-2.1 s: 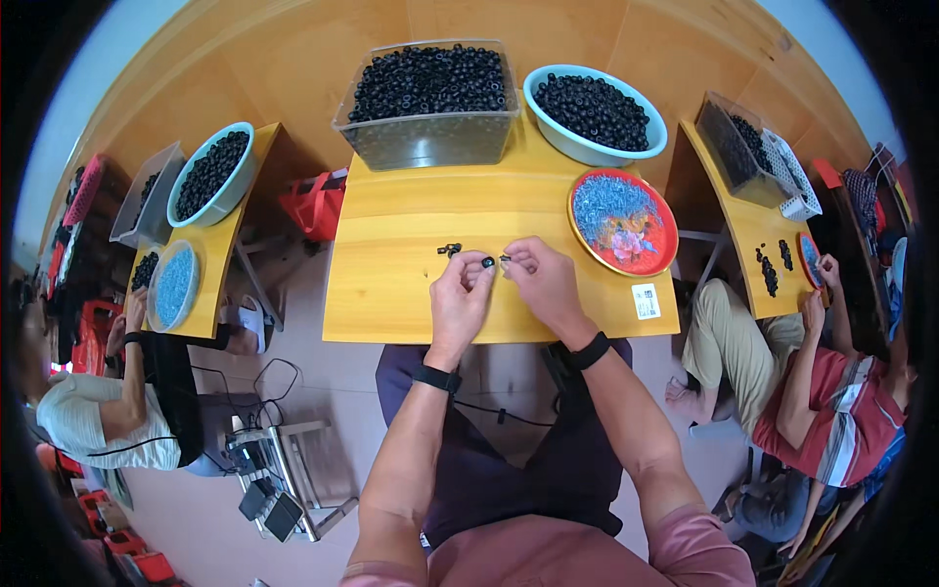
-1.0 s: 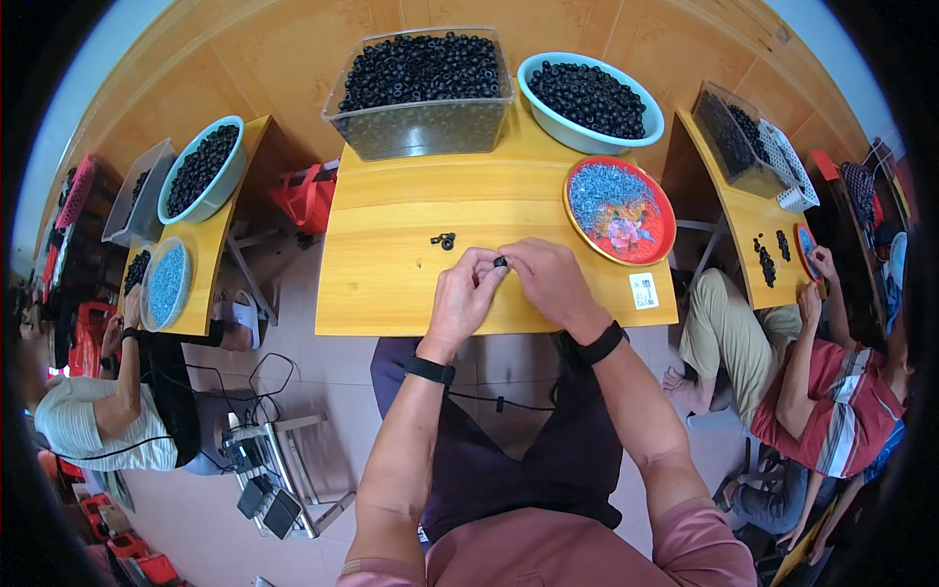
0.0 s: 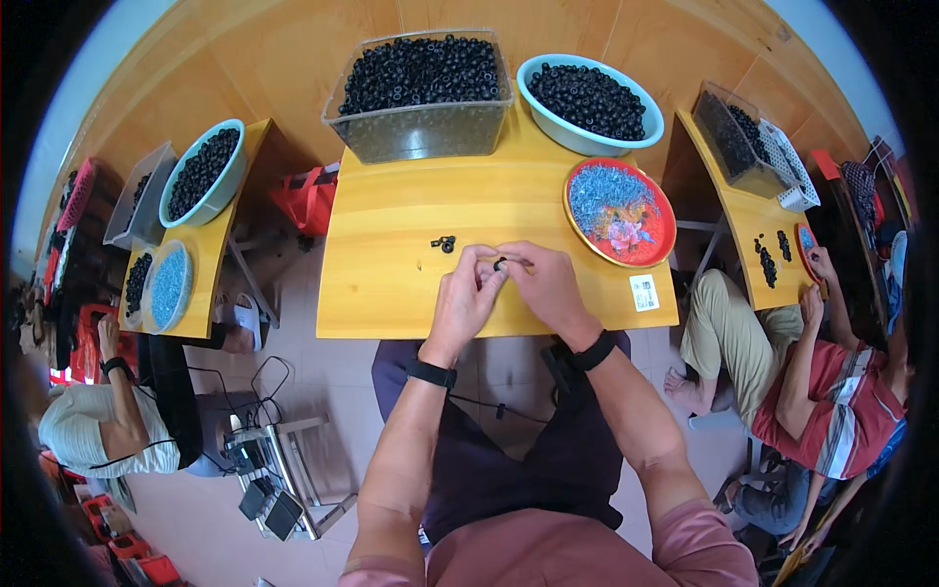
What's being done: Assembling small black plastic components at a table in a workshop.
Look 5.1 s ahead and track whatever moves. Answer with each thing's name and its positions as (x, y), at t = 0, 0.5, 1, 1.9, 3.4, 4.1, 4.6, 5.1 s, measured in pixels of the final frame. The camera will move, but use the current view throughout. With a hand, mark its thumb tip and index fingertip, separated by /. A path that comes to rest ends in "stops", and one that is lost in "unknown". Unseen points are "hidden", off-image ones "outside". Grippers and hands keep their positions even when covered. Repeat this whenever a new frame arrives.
small black plastic wheel: (448, 248) (448, 248) (448, 248) (448, 248) hidden (496, 264) (485, 261) (492, 265)
left hand: (499, 271)/(492, 258) (513, 284)/(500, 271) (508, 281)/(496, 279) (508, 281)/(490, 294) (487, 274)/(484, 265) stops
right hand: (510, 264)/(506, 249) (508, 272)/(516, 269) (506, 270)/(511, 268) (538, 201)/(529, 196) (487, 268)/(488, 264) (601, 240)/(594, 236) (573, 248)/(576, 238) (497, 284)/(503, 269)

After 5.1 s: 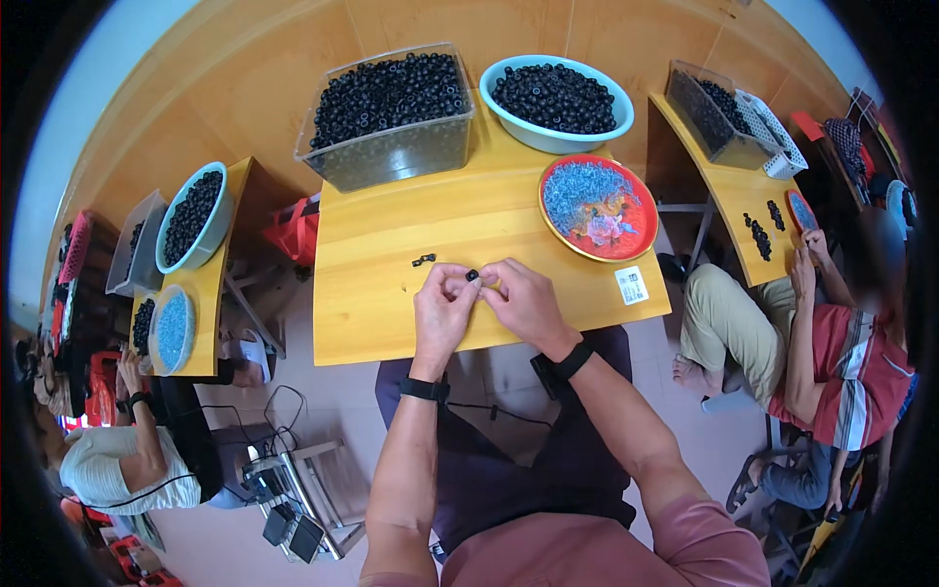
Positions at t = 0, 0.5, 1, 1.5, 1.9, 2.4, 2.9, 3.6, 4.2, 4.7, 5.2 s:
small black plastic wheel: (472, 274) (471, 275) (473, 277) (479, 278) (484, 278) (435, 265) (448, 264) (475, 271) stops
small black plastic piece: hidden hidden (418, 261) (418, 261) (418, 261) hidden hidden (482, 270) hidden hidden hidden
left hand: (476, 279)/(466, 271) (476, 281)/(468, 275) (478, 282)/(470, 277) (482, 284)/(474, 276) (485, 284)/(476, 276) (440, 267)/(430, 263) (449, 267)/(440, 263) (477, 276)/(471, 268) (482, 279)/(476, 269) (483, 280)/(479, 275) (479, 275)/(476, 278)
right hand: (485, 291)/(488, 276) (488, 288)/(490, 278) (494, 281)/(495, 278) (494, 281)/(490, 272) (491, 282)/(489, 269) (466, 261)/(465, 247) (463, 259)/(464, 254) (496, 270)/(489, 261) (492, 273)/(490, 267) (494, 266)/(487, 264) (487, 269)/(480, 269)

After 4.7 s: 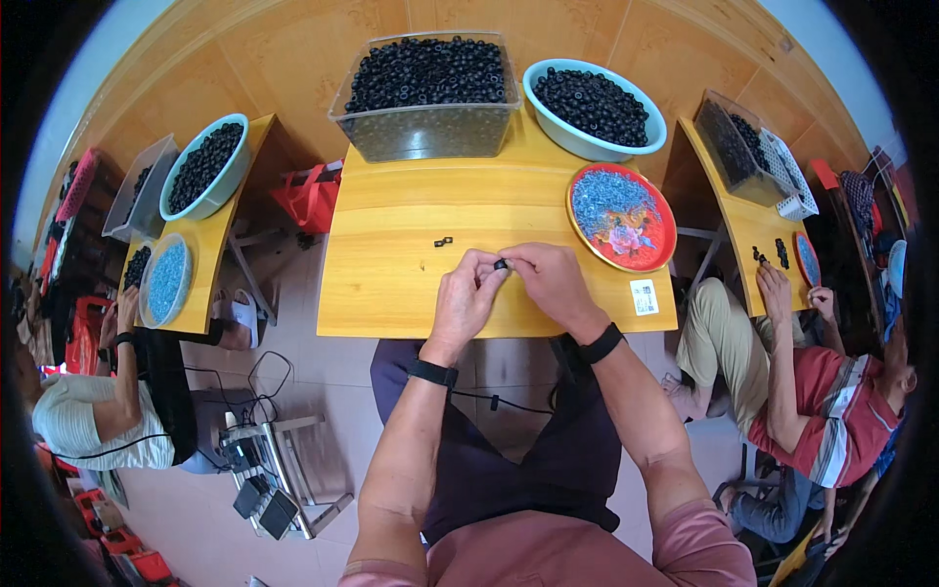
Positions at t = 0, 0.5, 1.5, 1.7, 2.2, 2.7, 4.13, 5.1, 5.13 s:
right hand: (515, 258)/(508, 256) (508, 260)/(500, 259) (503, 272)/(507, 272) (500, 274)/(505, 272) (499, 277)/(504, 276) (504, 268)/(505, 262) (393, 115)/(426, 90) (418, 99)/(419, 98) (419, 94)/(420, 93)

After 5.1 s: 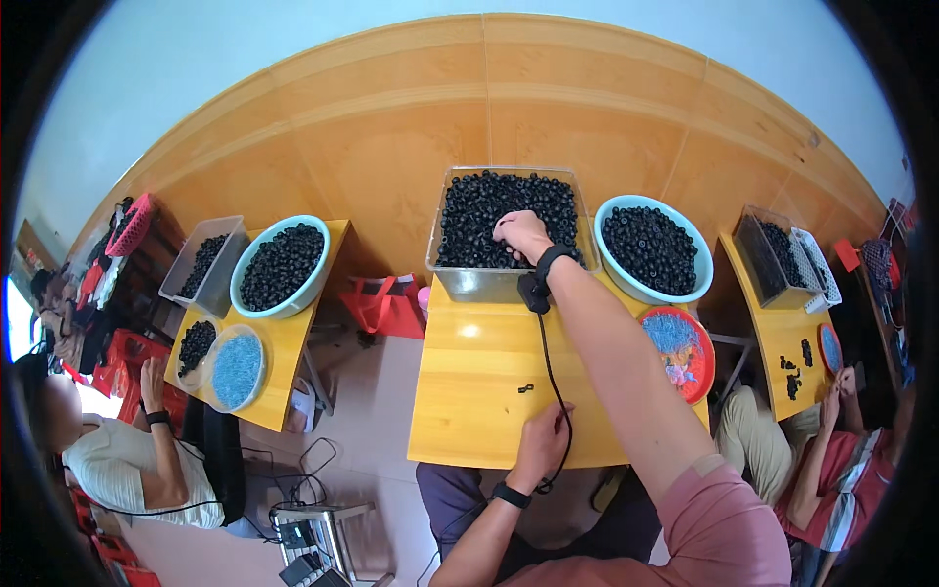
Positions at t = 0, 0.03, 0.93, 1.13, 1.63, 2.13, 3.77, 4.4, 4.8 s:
handful of black plastic wheels: (512, 247) (512, 246) (557, 223) (575, 231) (573, 387) (562, 400) (561, 395) (552, 389) (541, 390)
left hand: (567, 414)/(567, 405) (567, 413)/(567, 405) (555, 405)/(555, 400) (554, 410)/(547, 394) (569, 415)/(540, 368) (562, 415)/(538, 370) (572, 407)/(536, 366) (565, 394)/(524, 356) (508, 385)/(488, 371)
right hand: (493, 236)/(493, 234) (495, 232)/(494, 230) (553, 197)/(549, 203) (572, 202)/(565, 205) (569, 356)/(563, 354) (547, 374)/(543, 374) (572, 381)/(559, 361) (540, 357)/(533, 345) (573, 369)/(569, 358)

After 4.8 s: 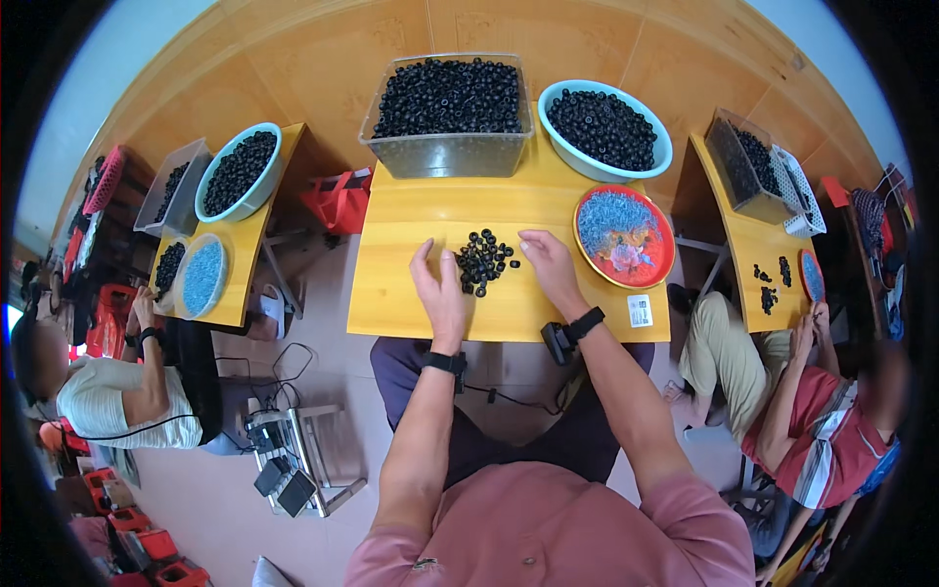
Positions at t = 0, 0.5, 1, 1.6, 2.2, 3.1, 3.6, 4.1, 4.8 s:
small black plastic wheel: (480, 291) (478, 284) (505, 272) (506, 300) stops
left hand: (451, 255)/(433, 244) (478, 294)/(467, 295) (505, 291)/(500, 279) (506, 305)/(502, 295) stops
right hand: (523, 245)/(521, 235) (521, 272)/(522, 259) (521, 283)/(521, 263) (552, 294)/(549, 284) (629, 265)/(627, 261) (641, 249)/(636, 245) (621, 249)/(617, 242) (638, 245)/(633, 238) (629, 241)/(626, 239)

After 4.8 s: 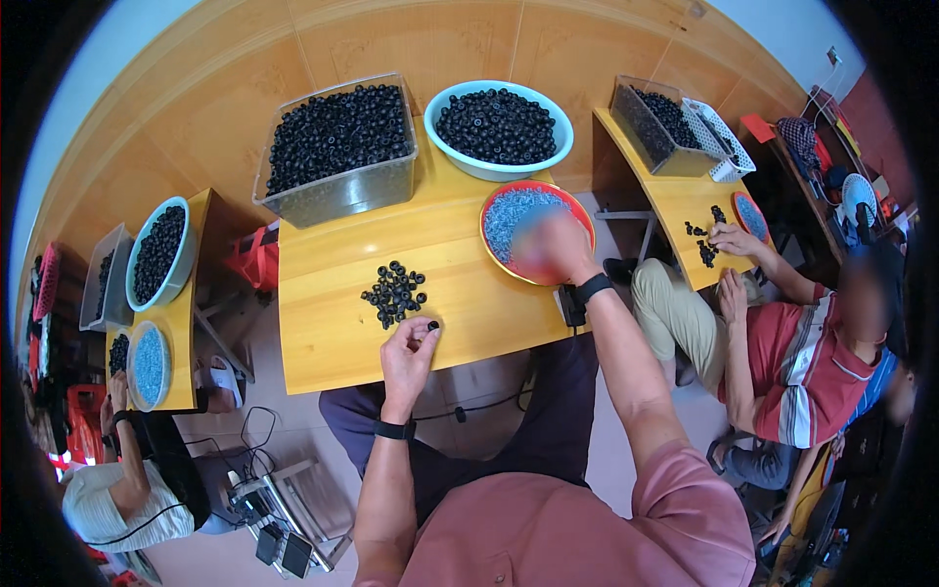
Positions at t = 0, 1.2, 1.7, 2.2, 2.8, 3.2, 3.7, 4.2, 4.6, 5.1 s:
small black plastic wheel: (433, 324) (423, 319) (427, 318) (426, 318) (429, 323) (432, 323) (430, 325) (413, 359) (411, 341) (427, 322)
small black plastic piece: hidden hidden hidden hidden hidden hidden hidden hidden (420, 301) (437, 317)
left hand: (435, 331)/(428, 323) (430, 323)/(421, 313) (433, 323)/(424, 315) (434, 321)/(424, 315) (433, 329)/(428, 322) (436, 329)/(430, 322) (435, 329)/(427, 322) (413, 364)/(406, 354) (414, 346)/(407, 339) (430, 327)/(425, 319)
right hand: (544, 232)/(541, 231) (439, 324)/(440, 316) (440, 329)/(440, 318) (440, 332)/(441, 324) (446, 320)/(450, 315) (446, 323)/(450, 318) (439, 328)/(435, 320) (420, 346)/(419, 343) (425, 308)/(427, 299) (442, 319)/(439, 310)

